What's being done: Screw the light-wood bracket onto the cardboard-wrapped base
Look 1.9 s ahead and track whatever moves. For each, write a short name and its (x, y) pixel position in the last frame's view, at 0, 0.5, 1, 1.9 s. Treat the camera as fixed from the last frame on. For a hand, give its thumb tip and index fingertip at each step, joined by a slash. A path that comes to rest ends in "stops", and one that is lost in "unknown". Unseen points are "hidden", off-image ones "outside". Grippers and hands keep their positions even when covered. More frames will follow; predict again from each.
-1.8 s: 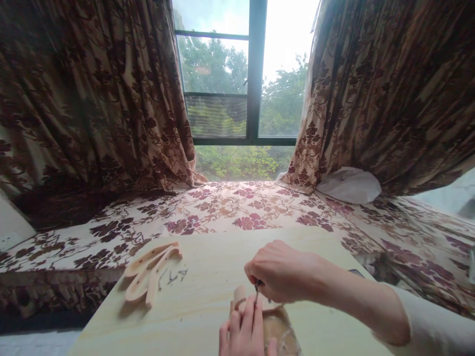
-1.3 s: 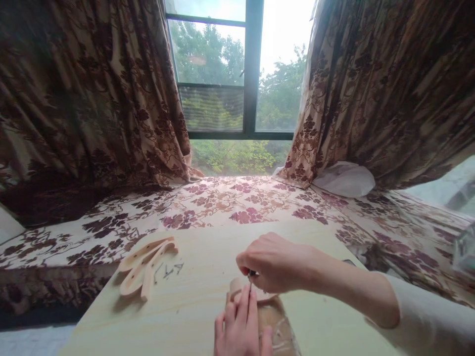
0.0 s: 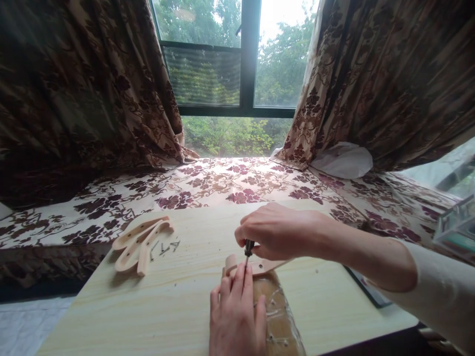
right hand: (260, 247)/(247, 250) (258, 246)/(253, 250) (255, 248)/(256, 249) (249, 251)/(253, 247)

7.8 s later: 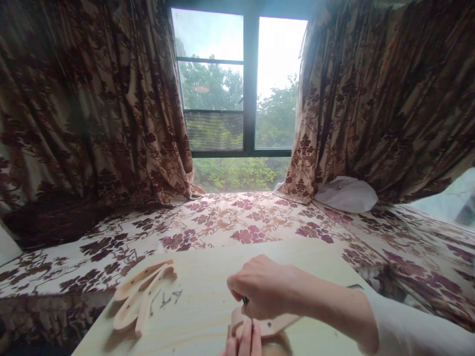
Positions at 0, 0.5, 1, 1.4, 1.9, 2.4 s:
black and green screwdriver: (246, 301) (253, 301) (253, 306) (257, 301) (255, 302) (254, 305)
right hand: (253, 308)/(243, 303) (257, 307)/(253, 302) (262, 303)/(260, 305) (263, 301)/(258, 301) (262, 295)/(256, 302) (261, 301)/(265, 306)

